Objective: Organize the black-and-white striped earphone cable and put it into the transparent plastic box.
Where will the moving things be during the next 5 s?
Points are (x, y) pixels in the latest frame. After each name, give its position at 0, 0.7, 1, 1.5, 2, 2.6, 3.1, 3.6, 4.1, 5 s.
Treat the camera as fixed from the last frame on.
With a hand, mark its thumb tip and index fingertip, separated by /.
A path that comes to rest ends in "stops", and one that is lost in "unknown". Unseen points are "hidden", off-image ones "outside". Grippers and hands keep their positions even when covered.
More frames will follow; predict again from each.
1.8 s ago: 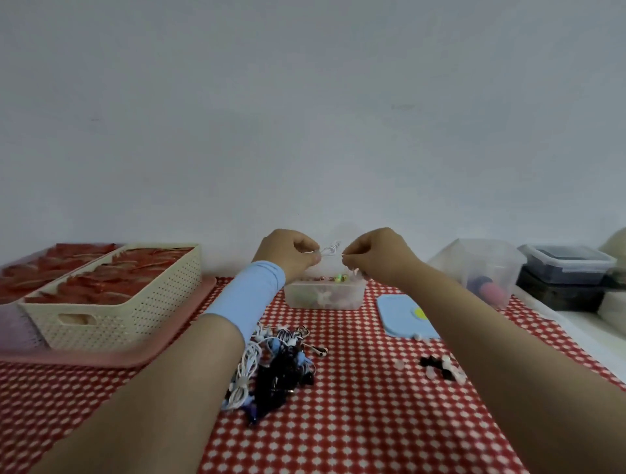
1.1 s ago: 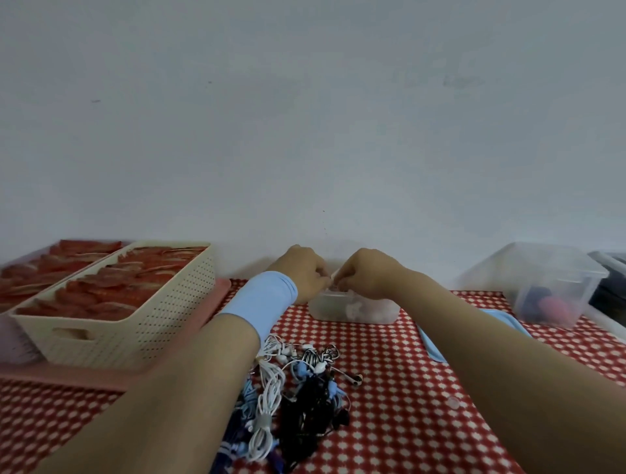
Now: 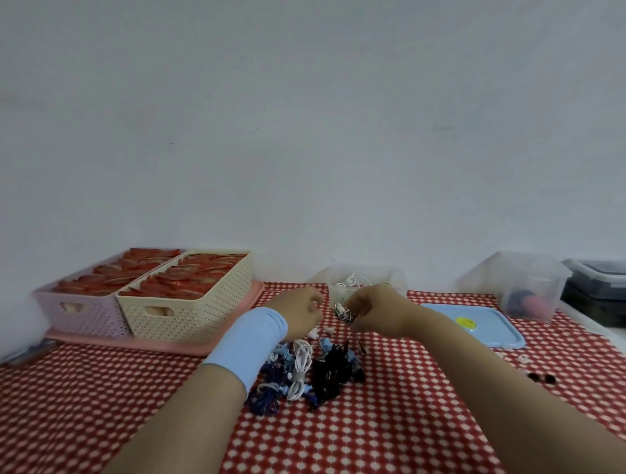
black-and-white striped earphone cable: (343, 313) (432, 323) (425, 360) (439, 373) (443, 381) (423, 368) (424, 377) (429, 383) (431, 386) (432, 378)
black ear tip: hidden hidden hidden hidden (467, 346) (445, 335) (444, 345) (445, 349) (447, 347) (444, 338)
left hand: (322, 311)/(327, 299) (421, 311)/(417, 311) (420, 343)/(418, 350) (446, 347)/(449, 343) (443, 355)/(448, 353) (426, 334)/(433, 328) (432, 343)/(441, 343) (436, 350)/(442, 348) (438, 349)/(445, 348) (435, 339)/(444, 341)
right hand: (351, 327)/(343, 312) (446, 338)/(440, 335) (459, 360)/(446, 341) (469, 365)/(460, 364) (471, 337)/(455, 334) (450, 336)/(437, 330) (447, 347)/(433, 343) (450, 351)/(432, 346) (453, 349)/(436, 345) (451, 337)/(442, 334)

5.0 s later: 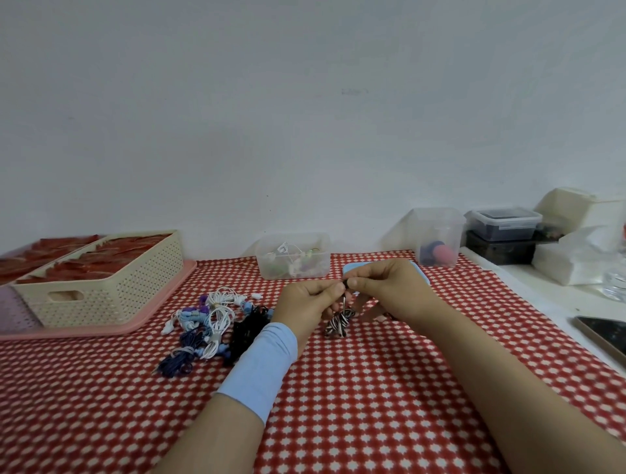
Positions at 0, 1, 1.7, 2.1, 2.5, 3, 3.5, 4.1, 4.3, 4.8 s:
black ear tip: (346, 283) (343, 286) (347, 288) (347, 289) (347, 281) (335, 292) (324, 290) (323, 315) hidden hidden
left hand: (340, 286)/(348, 287) (343, 290)/(341, 286) (340, 290)/(343, 283) (342, 292)/(344, 283) (342, 285)/(344, 271) (338, 304)/(341, 280) (329, 302)/(327, 282) (326, 287)/(330, 289) (353, 309)/(359, 301) (325, 277)/(333, 269)
right hand: (350, 281)/(344, 280) (347, 289)/(342, 285) (351, 278)/(341, 285) (348, 285)/(342, 293) (350, 273)/(348, 284) (380, 314)/(373, 312) (372, 297)/(354, 295) (358, 297)/(349, 297) (359, 299)/(354, 295) (353, 283)/(350, 285)

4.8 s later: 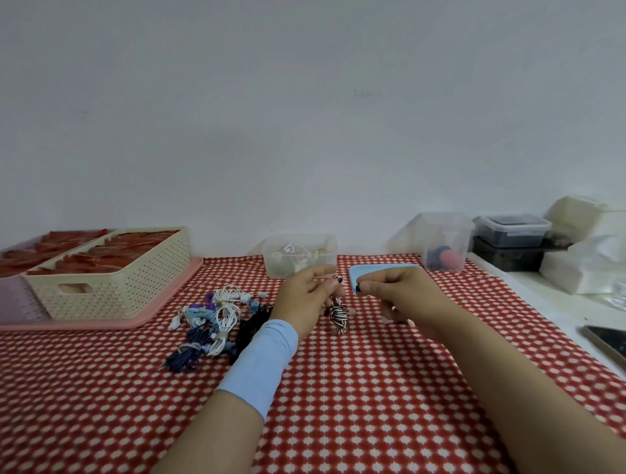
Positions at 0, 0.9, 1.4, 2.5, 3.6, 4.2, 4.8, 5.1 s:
black-and-white striped earphone cable: (338, 315) (350, 324) (355, 325) (355, 325) (356, 325) (357, 326) (353, 331) (355, 330)
left hand: (333, 278)/(341, 270) (345, 288)/(354, 287) (349, 293)/(358, 291) stops

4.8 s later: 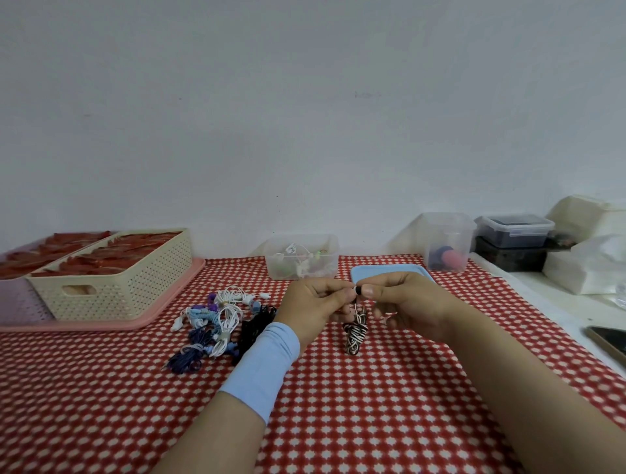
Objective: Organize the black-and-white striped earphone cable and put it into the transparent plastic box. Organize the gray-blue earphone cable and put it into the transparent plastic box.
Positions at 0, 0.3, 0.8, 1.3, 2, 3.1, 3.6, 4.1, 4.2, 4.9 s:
black-and-white striped earphone cable: (355, 332) (356, 331) (359, 333) (352, 322) (324, 277) (299, 253) hidden hidden hidden hidden
gray-blue earphone cable: hidden hidden hidden hidden hidden (260, 311) (261, 309) (253, 291) (248, 277) (286, 263)
black ear tip: (358, 290) (358, 292) (360, 298) (345, 284) (313, 264) hidden hidden hidden hidden hidden
left hand: (351, 294)/(357, 288) (351, 297)/(356, 291) (353, 301)/(357, 295) (340, 289)/(341, 281) (308, 266)/(312, 262) (291, 245)/(295, 253) (253, 299)/(258, 298) (244, 284)/(249, 280) (240, 270)/(246, 266) (279, 250)/(284, 240)
right hand: (361, 292)/(352, 293) (362, 295)/(352, 295) (363, 299)/(353, 302) (360, 309)/(349, 300) (344, 276)/(338, 272) (318, 238)/(305, 247) (260, 296)/(259, 301) (254, 294)/(249, 287) (250, 278)/(248, 272) (278, 257)/(282, 257)

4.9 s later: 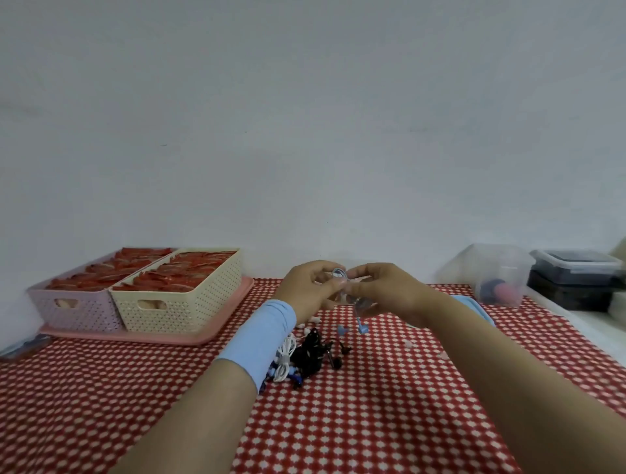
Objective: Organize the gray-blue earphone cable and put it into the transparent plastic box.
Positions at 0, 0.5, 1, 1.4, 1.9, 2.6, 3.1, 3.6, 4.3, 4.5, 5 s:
gray-blue earphone cable: (346, 291) (398, 333) (409, 366) (433, 379) (403, 351) (391, 351) (389, 352) (385, 352) (389, 352) (390, 354) (389, 358)
translucent white ear tip: hidden hidden hidden hidden (447, 347) (411, 344) (411, 344) (412, 333) (414, 315) (414, 318) (417, 321)
left hand: (341, 279)/(346, 269) (380, 315)/(392, 320) (423, 339)/(433, 342) (441, 374)/(441, 374) (428, 342)/(429, 331) (396, 310)/(407, 310) (395, 312)/(408, 310) (394, 306)/(400, 304) (400, 310)/(414, 314) (402, 312)/(415, 317) (406, 316)/(419, 322)
right hand: (341, 286)/(342, 285) (417, 332)/(411, 338) (463, 330)/(453, 328) (458, 352)/(456, 350) (451, 348)/(448, 348) (417, 327)/(414, 322) (436, 332)/(432, 335) (408, 341)/(403, 340) (413, 317)/(405, 313) (413, 321)/(402, 318) (416, 325)/(404, 322)

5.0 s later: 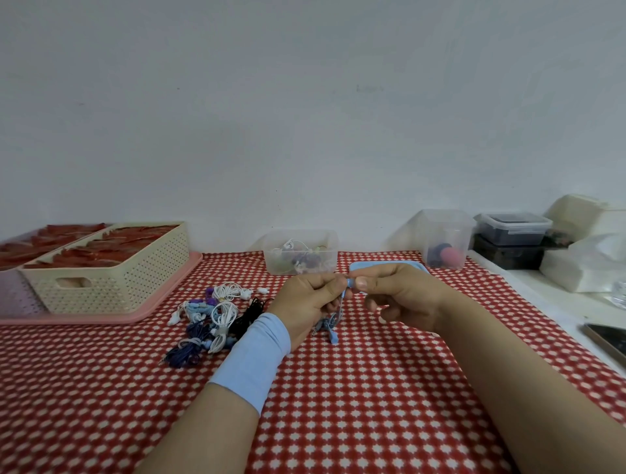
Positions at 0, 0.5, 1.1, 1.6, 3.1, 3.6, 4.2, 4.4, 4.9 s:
left hand: (345, 279)/(356, 283) (342, 278)/(350, 283) (339, 278)/(349, 281) (344, 281)/(354, 282) (344, 281)/(350, 292) (348, 284)/(349, 280) (353, 289)/(356, 284) (351, 292)/(353, 287) (343, 297)/(348, 281)
right hand: (352, 287)/(342, 285) (351, 282)/(344, 281) (350, 277)/(344, 279) (354, 281)/(343, 286) (351, 286)/(346, 281) (355, 281)/(349, 275) (361, 288)/(352, 290) (357, 288)/(351, 292) (382, 320)/(375, 315)

